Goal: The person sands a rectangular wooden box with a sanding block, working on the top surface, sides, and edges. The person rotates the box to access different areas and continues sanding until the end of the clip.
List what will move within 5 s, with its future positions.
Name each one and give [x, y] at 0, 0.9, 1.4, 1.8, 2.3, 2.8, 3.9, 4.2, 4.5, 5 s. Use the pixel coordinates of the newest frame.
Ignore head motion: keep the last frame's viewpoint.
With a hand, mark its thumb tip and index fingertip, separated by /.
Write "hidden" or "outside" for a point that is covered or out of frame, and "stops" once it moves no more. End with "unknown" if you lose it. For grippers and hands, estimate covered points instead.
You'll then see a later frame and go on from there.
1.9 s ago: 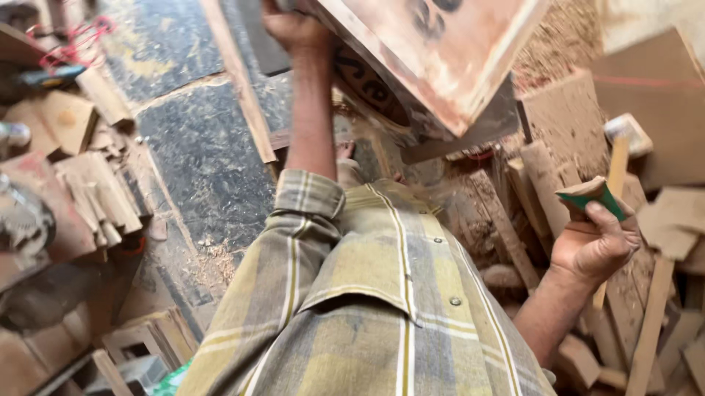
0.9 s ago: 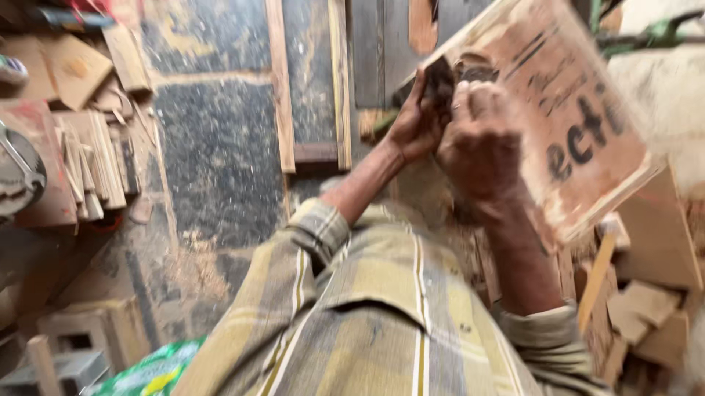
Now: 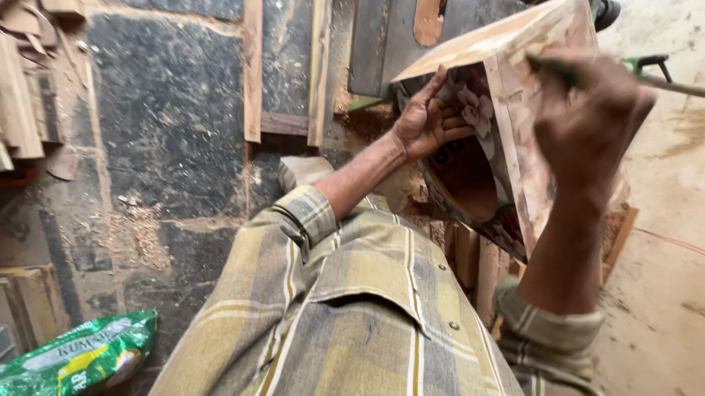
wooden box with round hole: [507, 126] [506, 135] [523, 131] [512, 135] [517, 144] [525, 160] [514, 146] [529, 157] [526, 174] [524, 174]
green sanding block: [551, 68] [507, 111] [526, 150] [513, 80] [524, 177] [530, 235] [546, 166] [533, 185] [530, 241] [543, 216]
left hand: [437, 72]/[476, 94] [436, 72]/[471, 101] [441, 72]/[472, 101] [441, 74]/[477, 95] [439, 78]/[474, 97] [438, 85]/[469, 103] [439, 79]/[471, 100] [434, 83]/[465, 100] [430, 88]/[459, 106] [424, 81]/[456, 104]
right hand: [540, 62]/[533, 60] [519, 114]/[512, 113] [524, 165]/[528, 151] [537, 90]/[528, 91] [528, 183]/[525, 180] [535, 246]/[539, 237] [561, 178]/[553, 171] [536, 194]/[533, 190] [532, 254]/[531, 246] [542, 227]/[544, 219]

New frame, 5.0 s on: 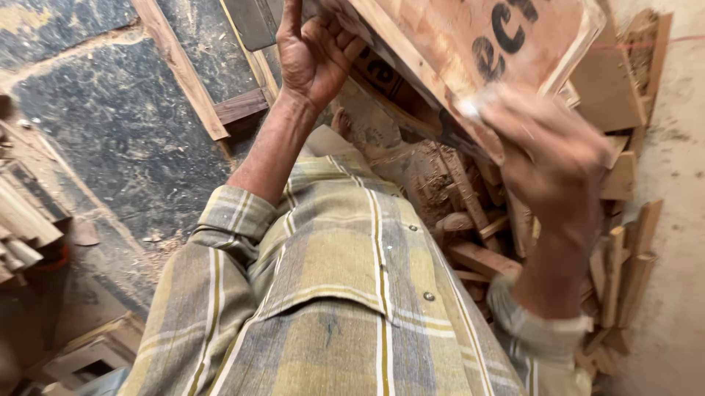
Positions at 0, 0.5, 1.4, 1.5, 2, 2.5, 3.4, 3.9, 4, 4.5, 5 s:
wooden box with round hole: [468, 49] [472, 49] [434, 16] [436, 20] [445, 25] [431, 4] outside outside outside [474, 24] [466, 44]
green sanding block: [476, 107] [519, 181] [538, 142] [550, 109] [474, 159] [505, 150] [563, 144] [498, 132] [484, 129] [454, 54] outside
left hand: outside/[345, 3] outside [380, 34]/[390, 39] [381, 33]/[392, 42] [392, 33]/[401, 35] [384, 22]/[394, 22] outside outside outside [344, 30]/[411, 52] [360, 38]/[427, 54]
right hand: [480, 121]/[479, 111] [540, 190]/[534, 185] [553, 152]/[543, 141] [563, 128]/[553, 119] [504, 163]/[494, 152] [524, 159]/[517, 152] [585, 178]/[569, 156] [538, 109]/[517, 120] [514, 126]/[498, 134] [480, 105]/[467, 108] [462, 3]/[447, 1]

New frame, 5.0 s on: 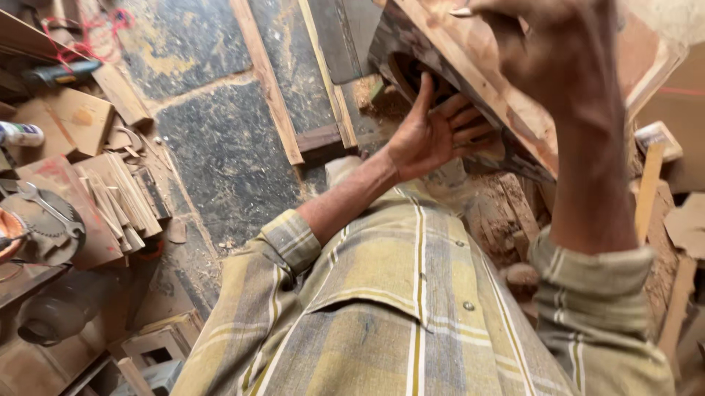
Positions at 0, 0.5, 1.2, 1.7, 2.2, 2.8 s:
wooden box with round hole: [518, 77] [554, 71] [434, 10] outside outside outside
green sanding block: [465, 12] outside [559, 158] [592, 159] [591, 158] [465, 72]
left hand: [419, 75]/[482, 88] [475, 144]/[488, 122] [389, 50]/[424, 30] outside outside [253, 44]/[278, 24]
right hand: [506, 41]/[493, 40] [670, 209]/[680, 199] [551, 162]/[560, 147] [586, 167]/[594, 153] [585, 166]/[595, 149] [461, 83]/[449, 69]

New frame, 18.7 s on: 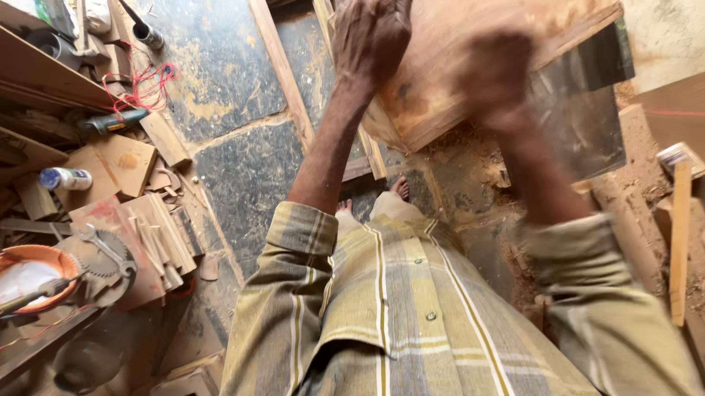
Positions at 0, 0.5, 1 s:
green sanding block: hidden [410, 93] [425, 100]
right hand: [521, 27]/[512, 20] [457, 57]/[450, 47] [448, 94]/[439, 84]

